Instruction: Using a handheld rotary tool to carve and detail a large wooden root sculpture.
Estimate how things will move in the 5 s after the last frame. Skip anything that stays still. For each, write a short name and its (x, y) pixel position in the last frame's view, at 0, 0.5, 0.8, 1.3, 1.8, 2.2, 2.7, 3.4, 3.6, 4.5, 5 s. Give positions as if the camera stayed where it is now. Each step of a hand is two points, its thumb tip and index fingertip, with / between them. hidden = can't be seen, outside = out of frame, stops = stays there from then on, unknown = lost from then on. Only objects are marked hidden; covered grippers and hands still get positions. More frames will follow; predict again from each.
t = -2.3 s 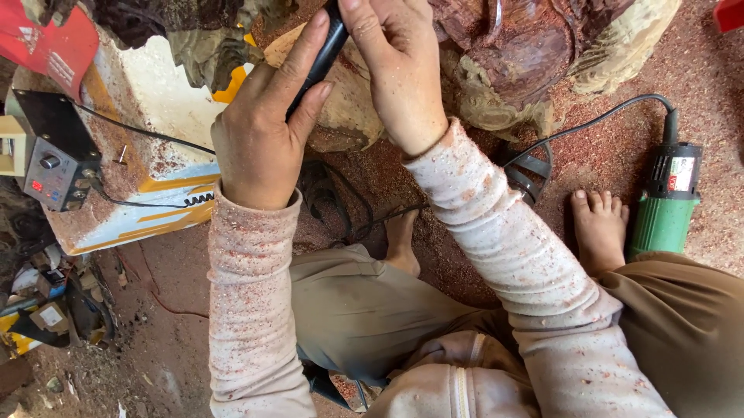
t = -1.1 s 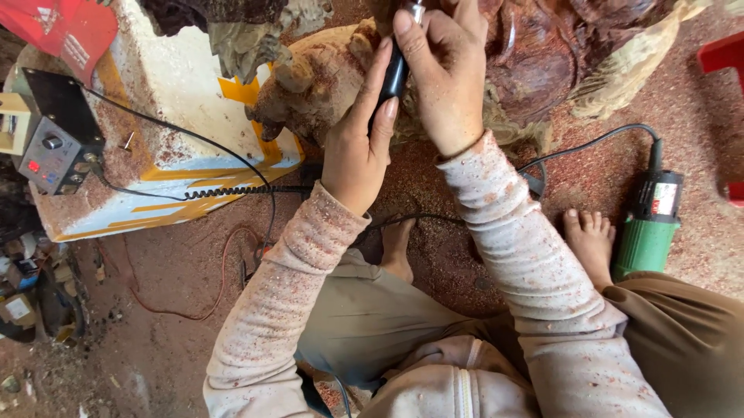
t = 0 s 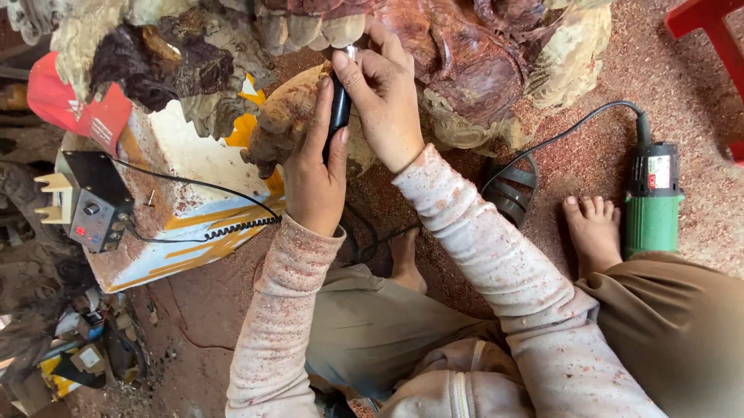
black handheld rotary carving tool: (338, 114) (346, 113) (362, 110) (376, 101) (372, 106) (372, 109) (353, 123) (333, 117) (335, 115) (338, 116) (342, 117)
left hand: (346, 133)/(327, 88) (355, 131)/(336, 88) (371, 135)/(347, 88) (387, 145)/(360, 91) (386, 148)/(354, 97) (387, 150)/(352, 101) (367, 145)/(336, 99) (342, 139)/(326, 88) (341, 139)/(329, 87) (344, 140)/(331, 91) (351, 138)/(332, 90)
right hand: (336, 61)/(336, 78) (345, 61)/(342, 75) (355, 56)/(348, 74) (347, 56)/(364, 77) (343, 63)/(359, 80) (341, 67)/(358, 85) (340, 77)/(349, 97) (353, 68)/(365, 101) (356, 68)/(362, 97) (357, 68)/(362, 94) (353, 66)/(354, 90)

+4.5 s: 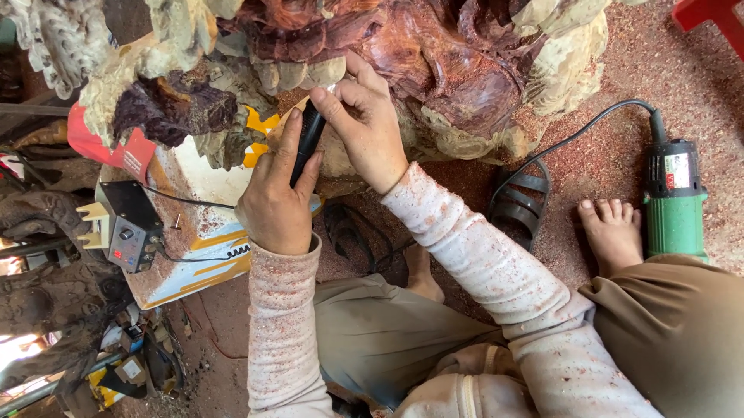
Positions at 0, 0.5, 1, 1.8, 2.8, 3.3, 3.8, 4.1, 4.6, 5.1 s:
black handheld rotary carving tool: (307, 139) (311, 140) (346, 156) (384, 170) (380, 90) (362, 83) (354, 80) (348, 82) (374, 86) (375, 79)
left hand: (319, 160)/(298, 117) (325, 157)/(299, 116) (359, 175)/(335, 135) (372, 162)/(390, 151) (342, 102)/(328, 47) (311, 101)/(309, 41) (294, 116)/(294, 55) (289, 116)/(294, 54) (328, 123)/(312, 78) (347, 97)/(335, 53)
right hand: (314, 96)/(327, 117) (313, 94)/(320, 113) (329, 124)/(346, 139) (423, 130)/(426, 118) (357, 38)/(377, 49) (348, 32)/(355, 45) (354, 25)/(362, 34) (346, 29)/(355, 39) (388, 25)/(402, 39) (355, 32)/(374, 43)

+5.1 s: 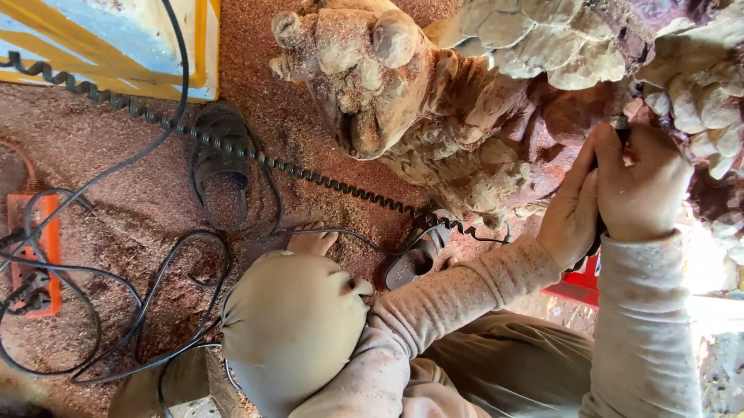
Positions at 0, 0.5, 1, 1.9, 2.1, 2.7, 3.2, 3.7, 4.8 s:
black handheld rotary carving tool: (607, 180) (606, 179) (606, 179) (601, 183) (597, 187) (534, 186) (526, 163) (507, 154) (508, 185)
left hand: (598, 177)/(599, 131) (598, 175)/(598, 130) (597, 174)/(598, 130) (599, 175)/(599, 131) (590, 177)/(593, 136) (538, 186)/(557, 159) (470, 201)/(485, 175) (447, 190)/(448, 158) (515, 188)/(526, 154)
right hand: (605, 130)/(612, 152) (603, 128)/(612, 149) (605, 125)/(608, 149) (602, 129)/(613, 161) (596, 134)/(604, 152) (515, 156)/(512, 156) (540, 158)/(537, 150) (531, 153)/(527, 158) (505, 147)/(486, 144)

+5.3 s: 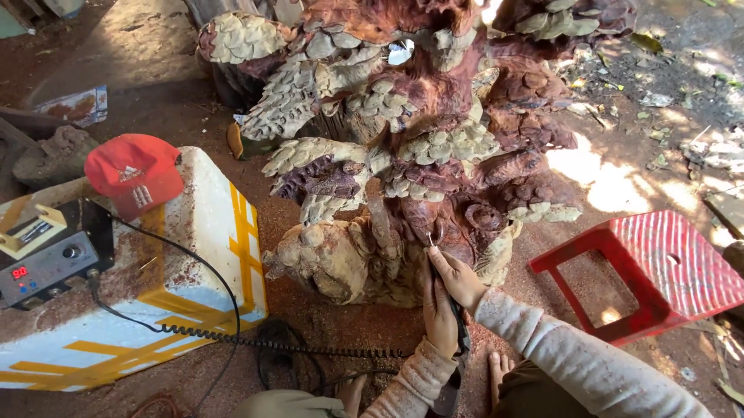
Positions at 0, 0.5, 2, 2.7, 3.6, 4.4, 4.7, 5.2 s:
black handheld rotary carving tool: (444, 284) (448, 287) (402, 221) (402, 216) (445, 256) (477, 248) stops
left hand: (441, 281)/(432, 255) (442, 280)/(435, 255) (403, 223)/(401, 201) (399, 216)/(397, 196) (453, 256)/(439, 220) (486, 245)/(461, 213) (482, 242)/(460, 209) (482, 238)/(460, 206)
right hand: (434, 252)/(427, 255) (436, 252)/(427, 257) (404, 202)/(404, 210) (405, 201)/(406, 213) (438, 223)/(438, 242) (465, 209)/(467, 233) stops

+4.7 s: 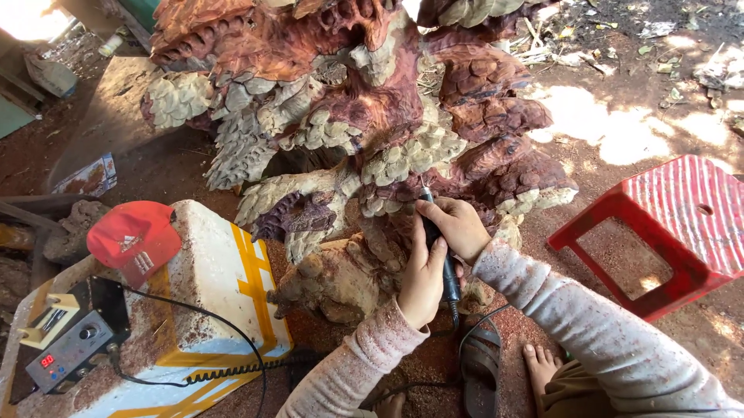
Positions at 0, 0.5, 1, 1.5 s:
right hand: (419, 207)/(428, 231) (416, 204)/(426, 228) (413, 199)/(420, 220) (419, 195)/(423, 216)

